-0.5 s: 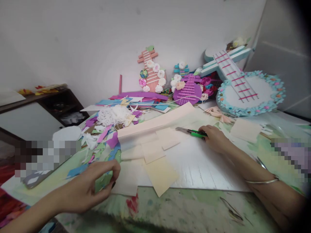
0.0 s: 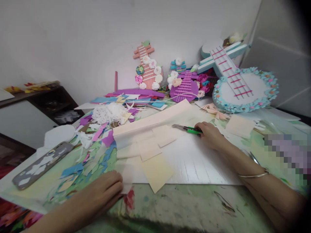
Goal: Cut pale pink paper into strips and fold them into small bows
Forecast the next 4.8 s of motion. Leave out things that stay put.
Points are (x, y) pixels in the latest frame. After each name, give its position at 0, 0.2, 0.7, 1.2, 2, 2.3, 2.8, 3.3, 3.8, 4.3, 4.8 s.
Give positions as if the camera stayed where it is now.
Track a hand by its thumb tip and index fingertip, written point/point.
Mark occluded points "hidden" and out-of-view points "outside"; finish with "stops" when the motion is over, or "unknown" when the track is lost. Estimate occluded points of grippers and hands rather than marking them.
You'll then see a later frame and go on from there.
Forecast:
green utility knife: (191, 130) (192, 130) (191, 130) (191, 130) (191, 131) (191, 130) (191, 130) (196, 128) (195, 135) (189, 135) (188, 134)
wide pale pink paper sheet: (136, 146) (138, 146) (142, 145) (143, 143) (148, 139) (148, 140) (148, 140) (148, 140) (150, 140) (152, 141) (153, 139)
right hand: (202, 134)/(195, 130) (202, 134)/(195, 130) (203, 134)/(195, 130) (203, 134)/(195, 130) (203, 134)/(195, 130) (203, 134)/(195, 130) (202, 134)/(195, 130) (210, 131)/(200, 128) (210, 135)/(198, 134) (201, 133)/(189, 132) (197, 131)/(186, 130)

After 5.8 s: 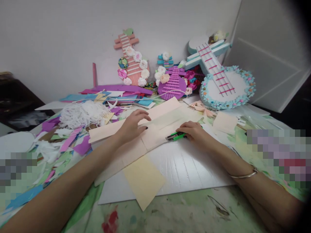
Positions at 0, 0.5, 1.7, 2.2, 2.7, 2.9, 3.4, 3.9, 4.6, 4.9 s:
left hand: (148, 127)/(152, 123) (155, 142)/(162, 139) (150, 138)/(159, 133) (152, 135)/(154, 133) (148, 130)/(147, 125) (145, 127)/(146, 125) (143, 128)/(146, 125) (146, 129)/(153, 127) (152, 138)/(160, 137) (151, 137)/(159, 137)

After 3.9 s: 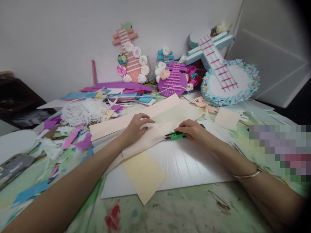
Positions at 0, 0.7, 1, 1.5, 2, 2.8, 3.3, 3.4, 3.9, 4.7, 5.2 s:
green utility knife: (176, 135) (177, 136) (179, 136) (177, 136) (178, 135) (177, 135) (173, 136) (172, 136) (177, 135) (176, 138) (171, 141)
wide pale pink paper sheet: (142, 142) (141, 144) (141, 144) (140, 144) (140, 144) (141, 143) (141, 143) (141, 143) (141, 144) (141, 144) (139, 147)
left hand: (146, 126)/(154, 124) (153, 134)/(161, 134) (152, 133)/(160, 134) (151, 133)/(159, 132) (151, 133)/(159, 132) (151, 131)/(158, 129) (150, 128)/(153, 122) (149, 127)/(153, 123) (150, 128)/(153, 123) (150, 128)/(153, 123) (155, 135)/(156, 123)
right hand: (185, 132)/(173, 132) (186, 133)/(174, 132) (191, 133)/(176, 133) (188, 133)/(174, 132) (188, 131)/(176, 132) (190, 133)/(174, 132) (180, 134)/(168, 133) (181, 135)/(168, 133) (189, 135)/(174, 132) (191, 138)/(173, 137) (183, 141)/(168, 138)

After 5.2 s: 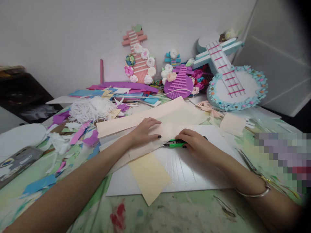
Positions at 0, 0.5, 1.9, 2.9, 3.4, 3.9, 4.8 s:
green utility knife: (176, 143) (178, 143) (177, 143) (181, 140) (185, 136) (186, 136) (183, 140)
left hand: (160, 136)/(162, 124) (160, 143)/(166, 128) (152, 138)/(166, 129) (159, 145)/(167, 130) (161, 144)/(166, 129) (161, 137)/(161, 120) (157, 137)/(161, 123)
right hand: (189, 144)/(174, 140) (189, 142)/(175, 139) (190, 143)/(174, 139) (192, 137)/(178, 136) (198, 135)/(183, 132) (198, 134)/(184, 132) (195, 138)/(180, 137)

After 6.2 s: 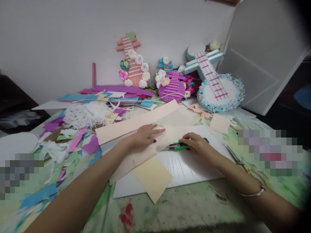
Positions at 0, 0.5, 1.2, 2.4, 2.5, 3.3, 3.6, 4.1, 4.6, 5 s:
green utility knife: (179, 146) (181, 147) (178, 146) (176, 149) (177, 149) (170, 146) (170, 147) (169, 145) stops
wide pale pink paper sheet: (142, 153) (142, 153) (142, 152) (142, 151) (142, 152) (142, 151) (141, 151) (136, 150) stops
left hand: (154, 139)/(164, 131) (155, 138)/(164, 131) (154, 139)/(163, 131) (154, 139)/(163, 130) (155, 139)/(163, 130) (154, 139)/(162, 129) (154, 139)/(162, 129) (138, 136)/(135, 133) (136, 138)/(133, 138) (134, 135)/(133, 136)
right hand: (190, 145)/(177, 142) (191, 145)/(178, 142) (187, 145)/(175, 142) (185, 147)/(173, 145) (187, 148)/(174, 145) (176, 143)/(165, 142) stops

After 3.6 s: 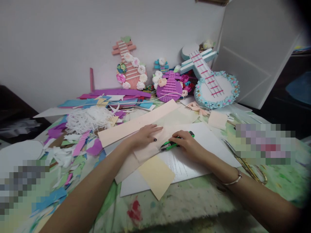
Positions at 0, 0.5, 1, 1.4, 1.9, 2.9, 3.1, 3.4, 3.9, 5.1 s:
wide pale pink paper sheet: (143, 151) (138, 150) (138, 150) (137, 149) (137, 148) (136, 149) (136, 150) stops
left hand: (155, 139)/(162, 128) (139, 136)/(136, 134) (137, 139)/(134, 139) (136, 136)/(135, 137) (135, 137)/(134, 137) (135, 136)/(134, 137) (134, 136)/(135, 137) (137, 137)/(137, 134) (148, 144)/(148, 132) (145, 143)/(152, 136)

